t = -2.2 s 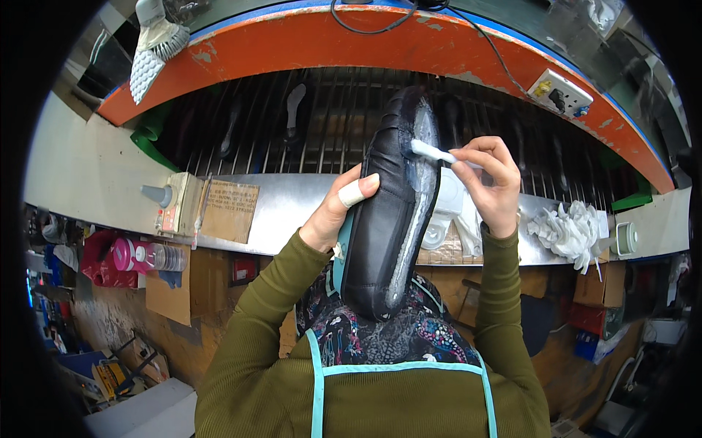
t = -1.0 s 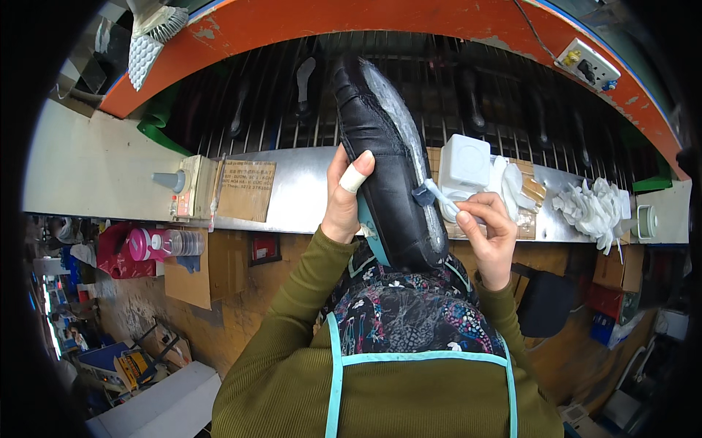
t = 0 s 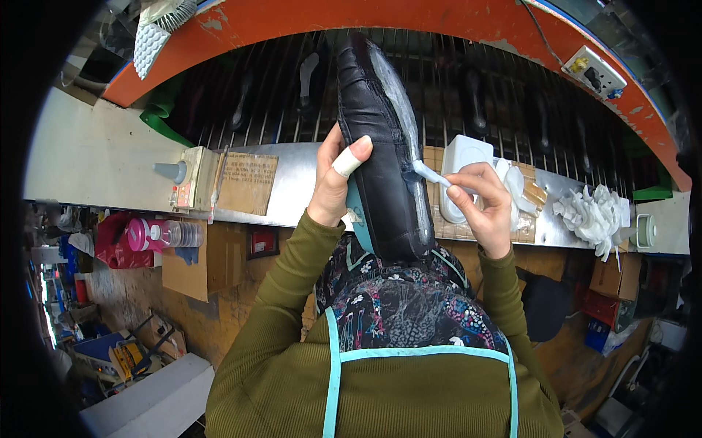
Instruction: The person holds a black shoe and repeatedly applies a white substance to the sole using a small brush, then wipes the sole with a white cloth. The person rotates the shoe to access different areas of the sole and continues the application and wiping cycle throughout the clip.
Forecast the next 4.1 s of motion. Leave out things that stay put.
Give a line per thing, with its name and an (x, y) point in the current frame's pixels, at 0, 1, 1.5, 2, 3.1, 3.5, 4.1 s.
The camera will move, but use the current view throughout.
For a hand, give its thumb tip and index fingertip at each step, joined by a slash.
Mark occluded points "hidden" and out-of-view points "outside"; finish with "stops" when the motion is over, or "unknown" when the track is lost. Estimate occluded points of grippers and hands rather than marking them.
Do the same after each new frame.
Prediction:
black shoe on teal last: (385, 151) (391, 151) (404, 173) (408, 201) (429, 239) (408, 218) (393, 155)
small white brush: (433, 176) (444, 215) (444, 201) (428, 189) (403, 196) (464, 158) (426, 159)
left hand: (366, 141)/(373, 121) (371, 112)/(384, 114) (390, 124)/(414, 139) (407, 186)/(440, 199) (451, 224)/(448, 277) (406, 166)/(452, 196) (352, 126)/(397, 124)
right hand: (451, 191)/(448, 179) (460, 223)/(461, 211) (461, 207)/(460, 193) (443, 189)/(437, 176) (424, 184)/(413, 173) (484, 173)/(479, 161) (450, 185)/(449, 173)

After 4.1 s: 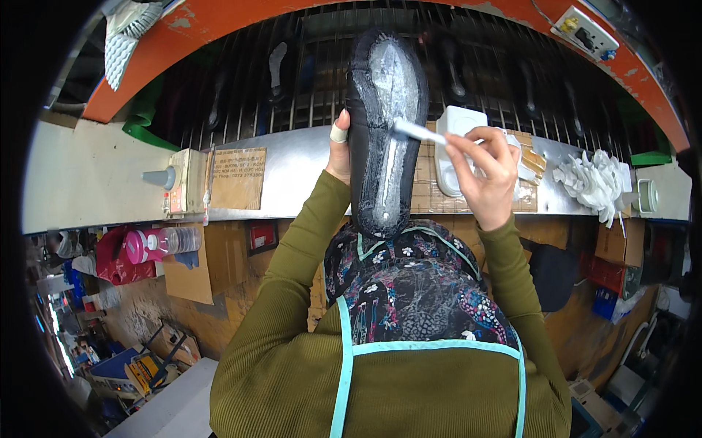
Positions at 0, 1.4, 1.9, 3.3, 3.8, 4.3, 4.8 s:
black shoe on teal last: (386, 131) (376, 139) (413, 147) (329, 122) (334, 71) (363, 51) (348, 54)
small white brush: (421, 132) (468, 190) (478, 134) (417, 123) (444, 113) (414, 64) (432, 86)
left hand: (339, 106)/(387, 100) (323, 131)/(366, 120) (355, 131)/(399, 125) (300, 126)/(347, 113) (311, 111)/(334, 104) (283, 147)/(295, 135) (299, 137)/(311, 129)
right hand: (448, 158)/(447, 145) (476, 196)/(476, 197) (486, 152)/(486, 143) (420, 146)/(417, 145) (427, 102)/(437, 103) (381, 76)/(395, 64) (442, 94)/(472, 73)

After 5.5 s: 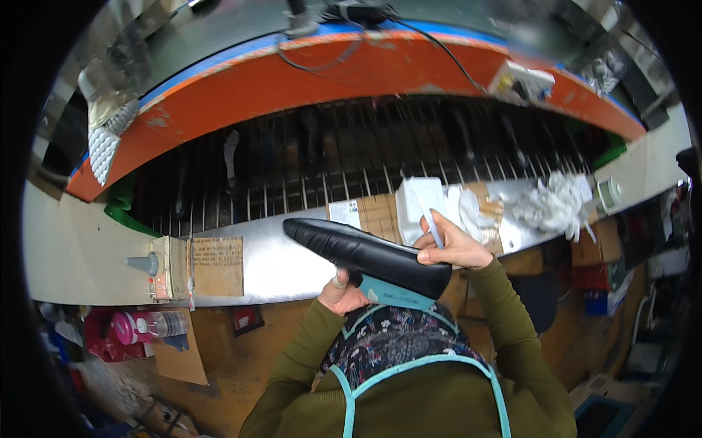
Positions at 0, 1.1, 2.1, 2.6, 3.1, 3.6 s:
black shoe on teal last: (371, 261) (362, 316) (470, 293) (477, 260) (474, 248) (464, 253)
small white brush: (430, 222) (437, 244) (454, 193) (456, 133) (445, 175) (441, 215)
left hand: (341, 272)/(378, 249) (336, 294)/(278, 247) (421, 240)/(423, 238) (413, 224)/(417, 223) (402, 217)/(405, 215) (392, 210)/(395, 211)
right hand: (421, 243)/(423, 228) (446, 248)/(442, 254) (469, 213)/(471, 202) (475, 149)/(481, 137) (467, 183)/(469, 171) (465, 218)/(466, 206)

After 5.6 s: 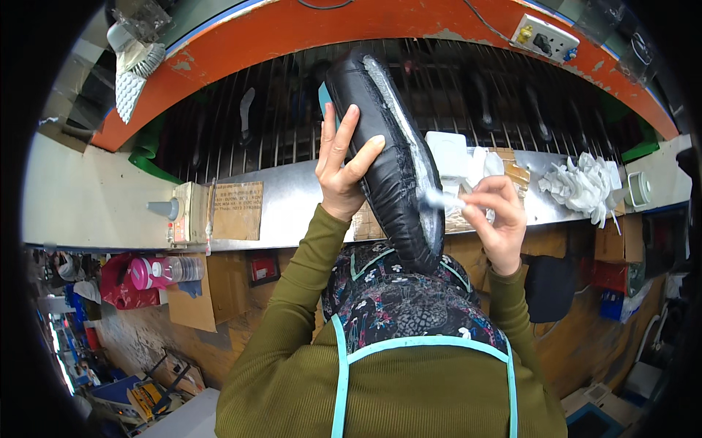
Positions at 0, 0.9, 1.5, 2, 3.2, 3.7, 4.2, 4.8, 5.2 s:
black shoe on teal last: (386, 162) (370, 163) (368, 154) (380, 163) (404, 173) (417, 175) (424, 200) (349, 194) (274, 194)
small white brush: (445, 200) (422, 184) (430, 195) (443, 210) (444, 178) (434, 155) (433, 172) (461, 209) (452, 202)
left hand: (391, 158)/(387, 141) (372, 164)/(371, 141) (366, 153)/(361, 123) (370, 161)/(364, 125) (399, 190)/(390, 137) (428, 238)/(432, 186) (428, 259)/(446, 214) (316, 227)/(337, 162) (237, 187)/(288, 145)
right hand: (462, 208)/(464, 196) (444, 198)/(445, 189) (449, 204)/(445, 193) (459, 221)/(456, 210) (457, 187)/(454, 173) (442, 161)/(436, 149) (442, 174)/(437, 164) (469, 215)/(471, 212) (462, 206)/(465, 207)

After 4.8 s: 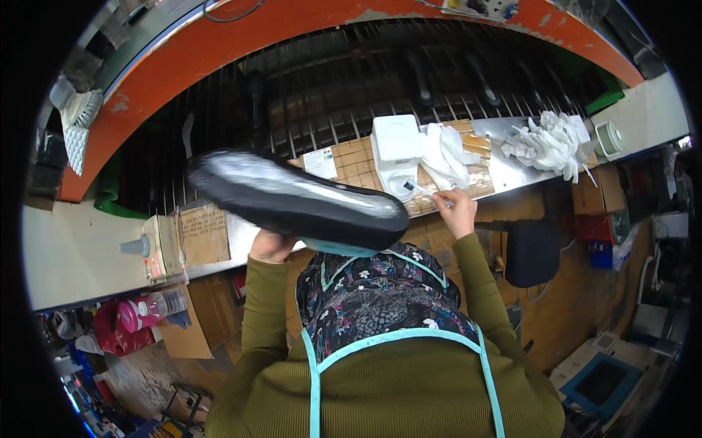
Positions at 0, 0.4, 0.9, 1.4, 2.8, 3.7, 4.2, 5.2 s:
black shoe on teal last: (298, 204) (225, 220) (304, 190) (358, 154) (345, 151) (335, 186) (332, 180) (322, 160)
small white brush: (426, 193) (416, 187) (414, 176) (385, 147) (380, 130) (372, 177) (365, 158) (390, 201)
left hand: (271, 245)/(282, 173) (188, 221)/(229, 167) (249, 184)/(288, 166) (344, 182)/(345, 131) (317, 143)/(339, 118) (308, 166)/(323, 153) (313, 166)/(322, 148) (294, 130)/(310, 130)
right hand: (434, 197)/(437, 194) (427, 190)/(429, 190) (426, 182)/(426, 180) (409, 162)/(412, 149) (406, 134)/(409, 118) (395, 191)/(395, 181) (390, 165)/(389, 153) (408, 206)/(407, 194)

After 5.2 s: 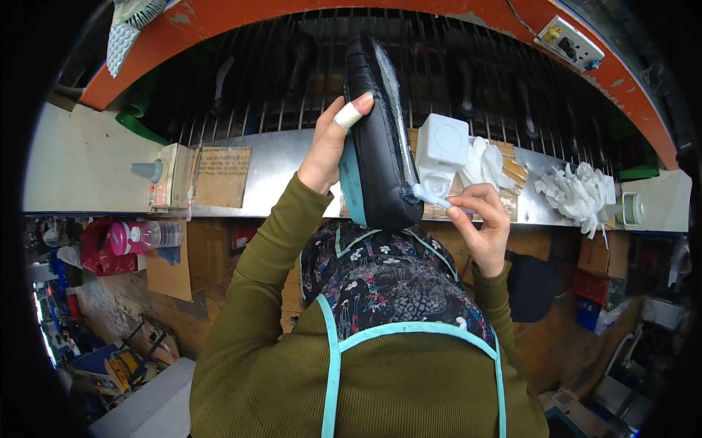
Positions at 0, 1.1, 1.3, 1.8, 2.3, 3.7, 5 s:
black shoe on teal last: (381, 137) (382, 155) (384, 167) (393, 195) (424, 228) (377, 205) (399, 137)
small white brush: (432, 198) (434, 197) (433, 192) (427, 183) (410, 188) (487, 195) (463, 82)
left hand: (365, 98)/(375, 104) (368, 102)/(393, 117) (369, 107)/(398, 125) (400, 162)/(435, 183) (447, 232)/(462, 259) (400, 198)/(409, 205) (357, 113)/(402, 107)
right hand: (448, 208)/(450, 197) (448, 205)/(450, 193) (448, 200)/(449, 188) (439, 185)/(437, 172) (423, 186)/(413, 171) (495, 197)/(491, 195) (481, 108)/(487, 102)

